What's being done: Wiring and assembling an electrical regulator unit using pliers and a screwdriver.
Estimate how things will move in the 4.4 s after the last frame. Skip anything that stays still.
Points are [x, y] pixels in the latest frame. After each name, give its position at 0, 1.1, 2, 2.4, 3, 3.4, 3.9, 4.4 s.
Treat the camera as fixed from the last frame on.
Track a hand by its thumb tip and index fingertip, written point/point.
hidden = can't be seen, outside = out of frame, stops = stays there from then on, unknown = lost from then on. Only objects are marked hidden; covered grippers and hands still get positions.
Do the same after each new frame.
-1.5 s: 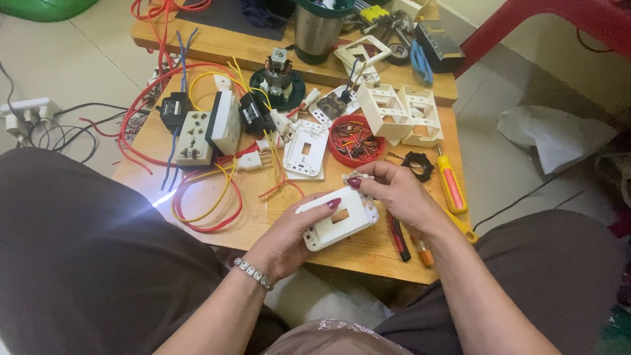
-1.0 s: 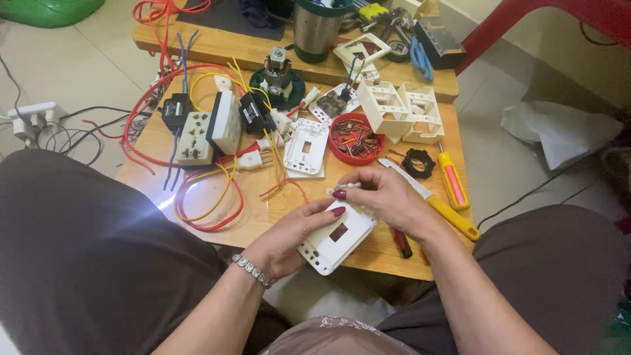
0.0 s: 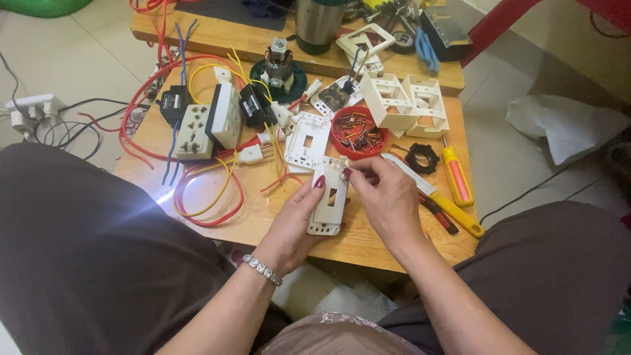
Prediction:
right hand: [354, 176]/[350, 170] [349, 176]/[342, 167] [357, 177]/[361, 158] [350, 174]/[352, 164] [355, 174]/[352, 166] [358, 170]/[358, 155] [347, 178]/[341, 162] [354, 174]/[353, 164]

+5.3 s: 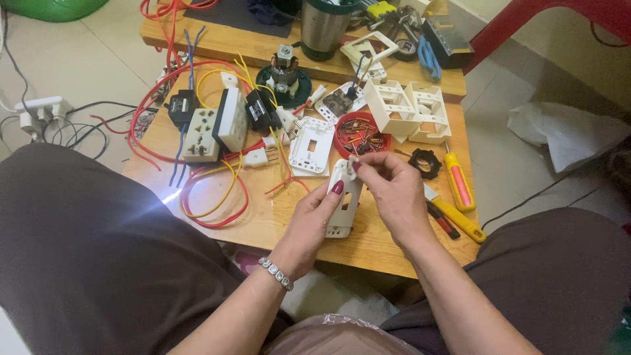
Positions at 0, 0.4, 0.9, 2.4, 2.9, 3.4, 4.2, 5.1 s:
white plastic switch faceplate: [344, 200] [350, 215] [349, 209] [339, 193] [329, 185] [332, 194] [335, 186] [320, 170]
small crumpled white tissue: [353, 161] [343, 169] [353, 163] [363, 178] [349, 181] [333, 161] [367, 174] [349, 203]
left hand: [341, 186]/[344, 174] [348, 199]/[350, 188] [344, 192]/[351, 186] [320, 178]/[337, 176] [305, 167]/[329, 169] [315, 168]/[342, 177] [320, 168]/[334, 172] [305, 156]/[309, 153]
right hand: [357, 171]/[356, 161] [351, 169]/[342, 161] [359, 167]/[351, 161] [362, 170]/[366, 164] [346, 176]/[349, 167] [338, 171]/[336, 166] [369, 161]/[368, 158] [346, 193]/[349, 189]

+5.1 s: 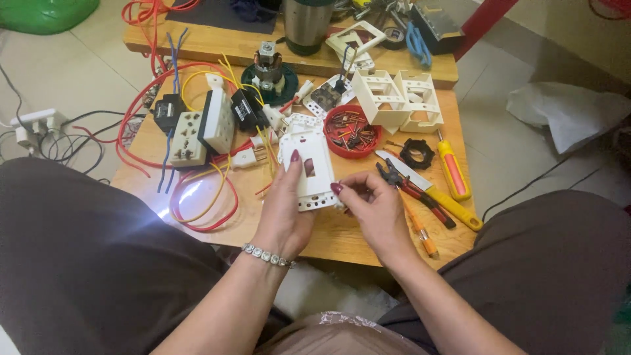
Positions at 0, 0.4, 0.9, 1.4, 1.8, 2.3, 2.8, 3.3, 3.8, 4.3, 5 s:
white plastic switch faceplate: [310, 169] [317, 165] [336, 218] [334, 196] [327, 194] [329, 188] [331, 187] [333, 189] [339, 194] [328, 187] [346, 223]
small crumpled white tissue: [340, 201] [357, 179] [355, 189] [359, 162] [350, 167] [367, 164] [360, 164] [363, 158] [368, 153] [367, 159] [360, 180]
left hand: [293, 156]/[299, 152] [304, 151]/[306, 148] [333, 201]/[338, 207] [336, 186]/[330, 189] [327, 183]/[323, 186] [331, 184]/[327, 182] [334, 180]/[326, 180] [338, 180]/[331, 182] [345, 189]/[340, 186] [334, 183]/[334, 176] [341, 192]/[339, 182]
right hand: [337, 191]/[340, 187] [350, 172]/[355, 166] [362, 194]/[358, 187] [365, 169]/[368, 153] [359, 179]/[349, 167] [374, 166]/[373, 154] [361, 173]/[360, 159] [367, 168]/[365, 158] [372, 159]/[374, 149] [368, 165]/[362, 157] [366, 183]/[352, 173]

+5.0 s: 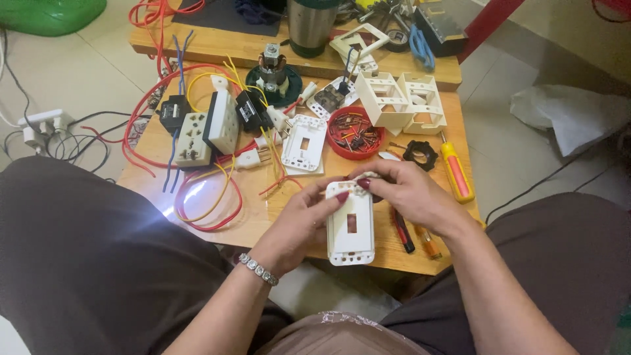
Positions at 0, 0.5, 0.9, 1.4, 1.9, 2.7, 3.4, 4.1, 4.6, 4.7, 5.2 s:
white plastic switch faceplate: [350, 223] [351, 219] [352, 215] [352, 219] [347, 220] [345, 214] stops
small crumpled white tissue: [364, 180] [356, 181] [361, 177] [349, 183] [342, 189] [340, 180] [332, 187] [361, 171] [357, 188] [360, 190] [354, 172]
left hand: [345, 192]/[343, 182] [348, 199]/[350, 193] [349, 198]/[349, 183] [346, 218]/[355, 195] [340, 216]/[348, 199] [339, 211]/[339, 195] [342, 212]/[343, 195] [340, 215]/[340, 197] [337, 213]/[336, 193] [336, 212]/[335, 191] [340, 213]/[340, 193]
right hand: [369, 184]/[356, 174] [355, 191]/[353, 179] [360, 184]/[363, 177] [361, 189]/[360, 185] [350, 190]/[348, 199] [343, 188]/[349, 184] [339, 192]/[341, 188] [368, 182]/[365, 170] [362, 194]/[362, 187] [363, 198]/[364, 189] [359, 184]/[358, 167]

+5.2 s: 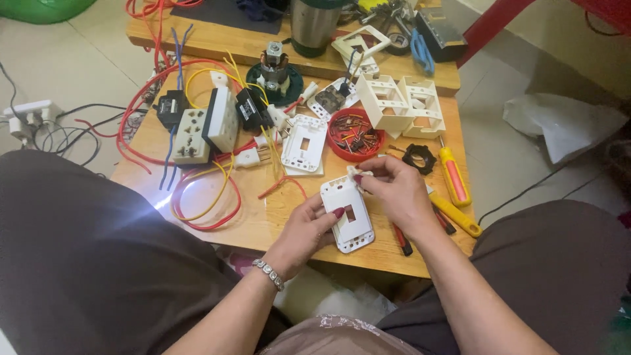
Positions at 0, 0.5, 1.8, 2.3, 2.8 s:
white plastic switch faceplate: [348, 214] [340, 208] [344, 211] [335, 189] [359, 213]
small crumpled white tissue: [356, 173] [362, 203] [373, 222] [367, 187] [366, 177]
left hand: [342, 213]/[341, 193] [334, 208]/[335, 191] [338, 210]/[339, 195] [328, 188]/[325, 177] [355, 216]/[353, 199]
right hand: [361, 185]/[360, 168] [365, 205]/[363, 197] [374, 222]/[370, 215] [362, 197]/[360, 184] [373, 190]/[364, 166]

